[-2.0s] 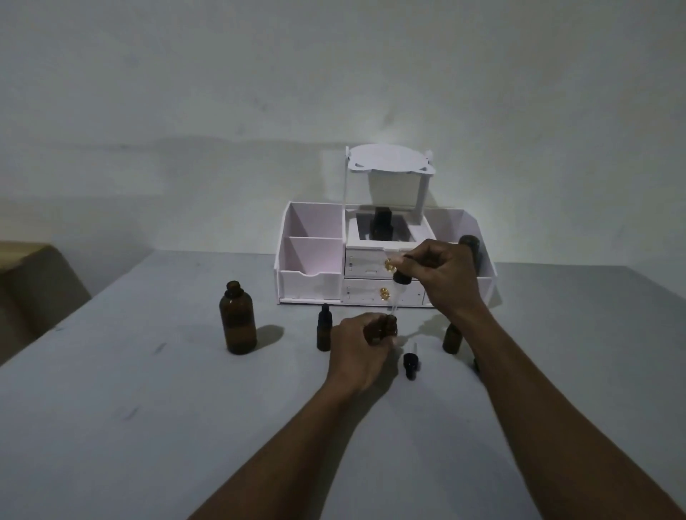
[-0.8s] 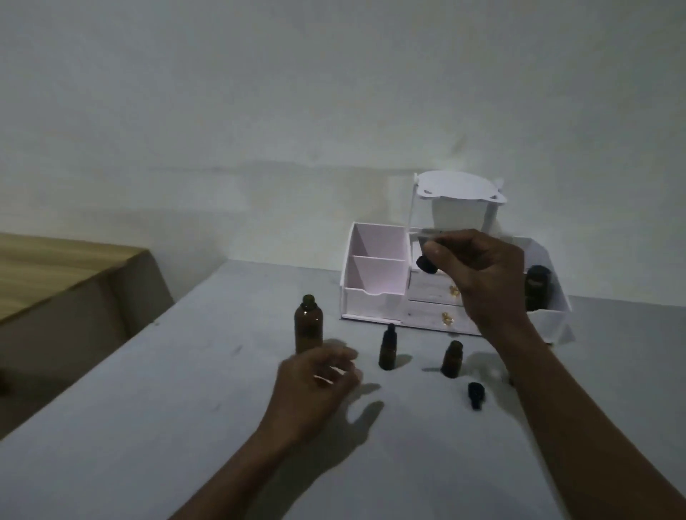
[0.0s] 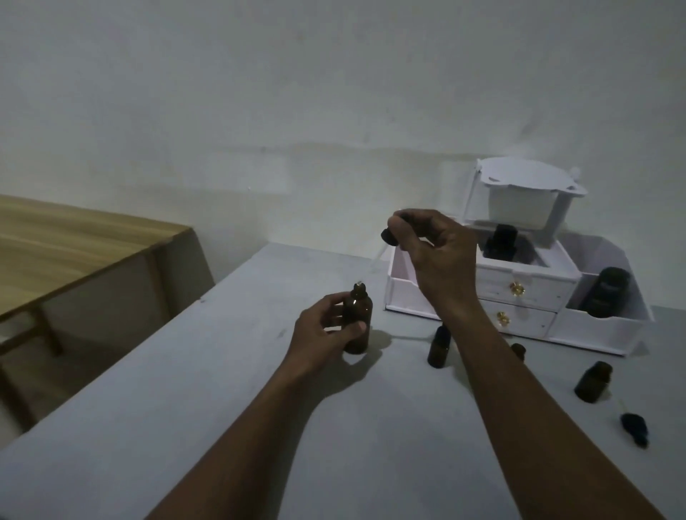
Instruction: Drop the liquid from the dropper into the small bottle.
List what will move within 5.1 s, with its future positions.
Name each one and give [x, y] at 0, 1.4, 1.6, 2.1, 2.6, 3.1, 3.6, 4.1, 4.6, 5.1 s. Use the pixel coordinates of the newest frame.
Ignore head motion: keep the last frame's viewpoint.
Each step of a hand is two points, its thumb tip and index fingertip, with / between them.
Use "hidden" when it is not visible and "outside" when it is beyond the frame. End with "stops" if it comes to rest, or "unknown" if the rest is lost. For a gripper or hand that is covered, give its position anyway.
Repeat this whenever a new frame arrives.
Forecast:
large black-capped glass dropper: [391, 236] [362, 272] [382, 229] [552, 235] [562, 286] [554, 296] [546, 303] [555, 290] [470, 246] [399, 243]
left hand: [365, 325]/[354, 294] [367, 324]/[352, 297] [365, 320]/[340, 281] [502, 380]/[497, 350] [539, 382]/[505, 338] [531, 373]/[523, 348] [531, 372]/[518, 346] [535, 379]/[508, 343] [353, 335]/[346, 316] [369, 329]/[351, 299]
right hand: [394, 220]/[395, 215] [358, 257]/[360, 255] [382, 210]/[383, 208] [566, 215]/[564, 201] [563, 265]/[564, 263] [551, 274]/[555, 274] [542, 281]/[544, 282] [556, 268]/[558, 265] [480, 227]/[479, 222] [402, 225]/[402, 221]

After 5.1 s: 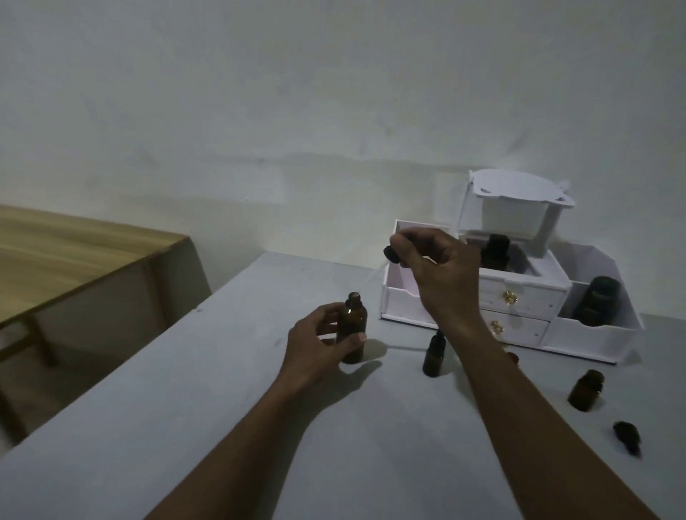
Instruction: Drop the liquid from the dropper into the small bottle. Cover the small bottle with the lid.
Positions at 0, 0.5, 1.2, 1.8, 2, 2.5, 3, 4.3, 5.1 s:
large black-capped glass dropper: [393, 253] [356, 286] [355, 295] stops
small black dropper lid: [533, 414] [533, 414] [533, 414] [538, 418] [559, 347] [539, 331] [522, 347] [520, 353] [521, 354]
left hand: [364, 338]/[347, 307] [363, 334]/[347, 308] [344, 315]/[327, 297] [519, 392]/[497, 353] [517, 390]/[492, 344] [525, 383]/[514, 356] [530, 386]/[524, 361] [530, 383]/[533, 367] [532, 379]/[527, 356]
right hand: [396, 236]/[396, 232] [351, 273]/[353, 266] [439, 322]/[439, 306] [537, 422]/[516, 408] [550, 359]/[548, 337] [530, 329]/[531, 313] [512, 348]/[515, 333] [505, 351]/[516, 342] [510, 353]/[517, 341]

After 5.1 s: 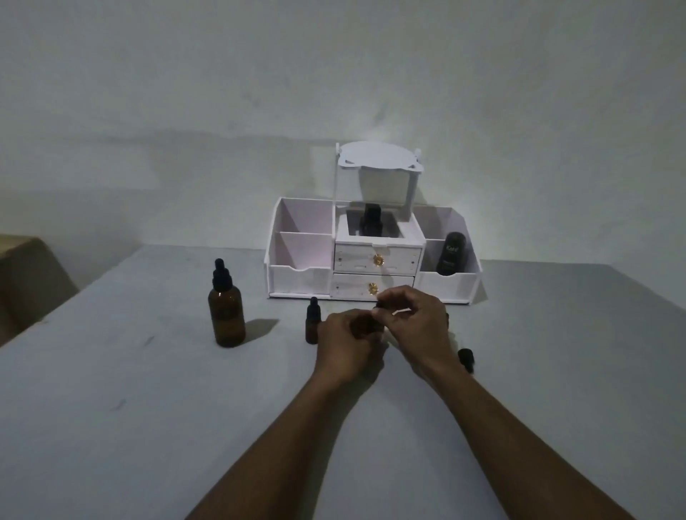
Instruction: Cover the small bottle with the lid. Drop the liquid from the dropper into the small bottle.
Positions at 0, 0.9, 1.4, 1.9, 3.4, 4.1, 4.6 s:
large black-capped glass dropper: [221, 276] [221, 276] [218, 275] [221, 276] [482, 260] [466, 273] [464, 276]
left hand: [389, 326]/[385, 308] [226, 335]/[216, 323] [235, 316]/[219, 297] [236, 317]/[220, 299] [458, 337]/[421, 298] [449, 334]/[436, 314] [445, 334]/[435, 312]
right hand: [373, 308]/[378, 296] [252, 281]/[255, 258] [208, 267]/[215, 259] [212, 263]/[215, 260] [482, 246]/[482, 244] [465, 257]/[465, 254] [462, 259]/[463, 258]

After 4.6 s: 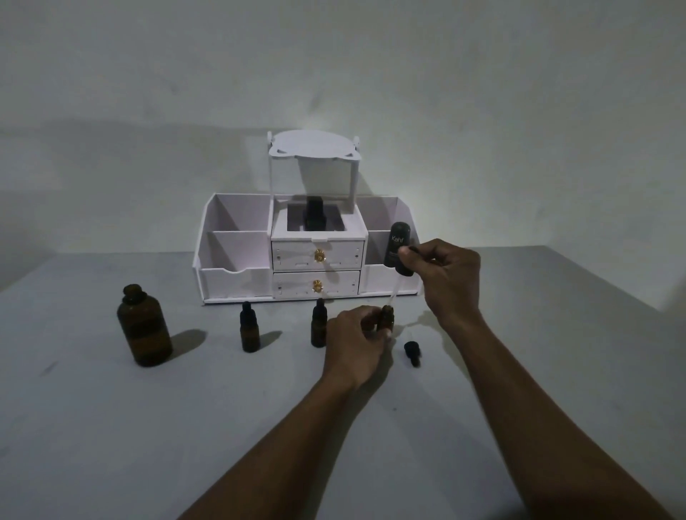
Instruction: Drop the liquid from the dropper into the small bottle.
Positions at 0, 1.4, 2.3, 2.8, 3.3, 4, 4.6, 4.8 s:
large black-capped glass dropper: [406, 266] [148, 212] [115, 281] [122, 284] [120, 284] [185, 197] [419, 241] [418, 251]
left hand: [391, 328]/[381, 305] [138, 337]/[100, 308] [154, 325]/[135, 302] [153, 322]/[131, 302] [152, 323]/[128, 303] [174, 331]/[163, 328] [385, 346]/[364, 307] [399, 326]/[368, 295]
right hand: [403, 249]/[404, 247] [159, 198]/[165, 188] [112, 265]/[114, 258] [118, 269]/[121, 267] [117, 268]/[122, 265] [196, 176]/[197, 171] [418, 223]/[422, 220] [418, 233]/[421, 231]

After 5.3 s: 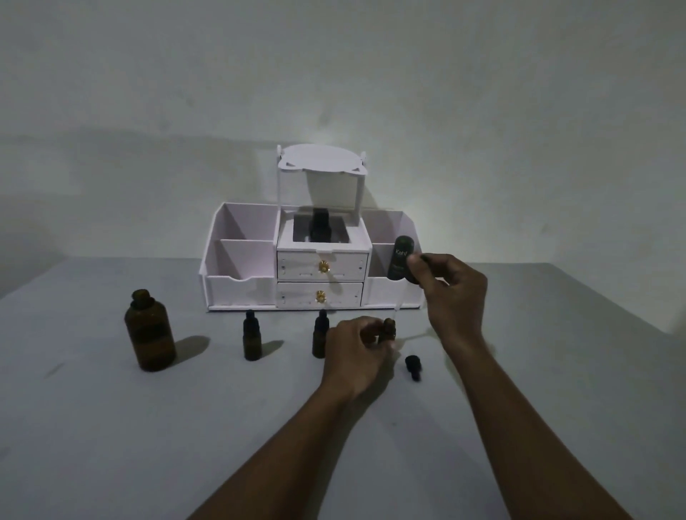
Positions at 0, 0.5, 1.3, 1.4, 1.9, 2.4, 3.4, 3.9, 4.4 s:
large black-capped glass dropper: [414, 274] [409, 280] [418, 269] [415, 267] [224, 227] [159, 231] [131, 294] [132, 294] [131, 219]
left hand: [398, 339]/[388, 321] [394, 338]/[384, 319] [391, 354]/[375, 322] [378, 366]/[368, 337] [130, 370]/[120, 354] [160, 327]/[128, 296] [158, 331]/[142, 311] [158, 329]/[137, 309] [152, 329]/[117, 295]
right hand: [413, 256]/[415, 256] [408, 261]/[410, 265] [418, 254]/[422, 246] [418, 251]/[422, 244] [230, 213]/[233, 197] [157, 212]/[166, 204] [121, 276]/[125, 277] [123, 274]/[126, 275] [126, 199]/[127, 196]

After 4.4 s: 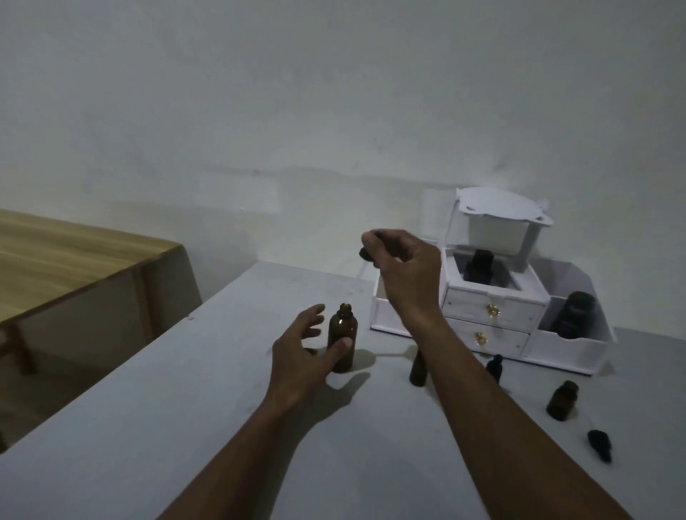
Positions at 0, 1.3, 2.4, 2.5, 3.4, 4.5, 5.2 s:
large black-capped glass dropper: [368, 252] [644, 345] [613, 354] [616, 354] [484, 319] [363, 270] [346, 303]
left hand: [351, 341]/[325, 306] [599, 411]/[558, 366] [591, 410]/[574, 391] [591, 411]/[575, 393] [405, 396]/[397, 376] [348, 342]/[337, 322] [352, 341]/[338, 323]
right hand: [368, 236]/[368, 233] [642, 325]/[642, 322] [608, 332]/[610, 334] [609, 331]/[612, 331] [486, 307]/[494, 296] [365, 257]/[369, 245] [339, 296]/[344, 281]

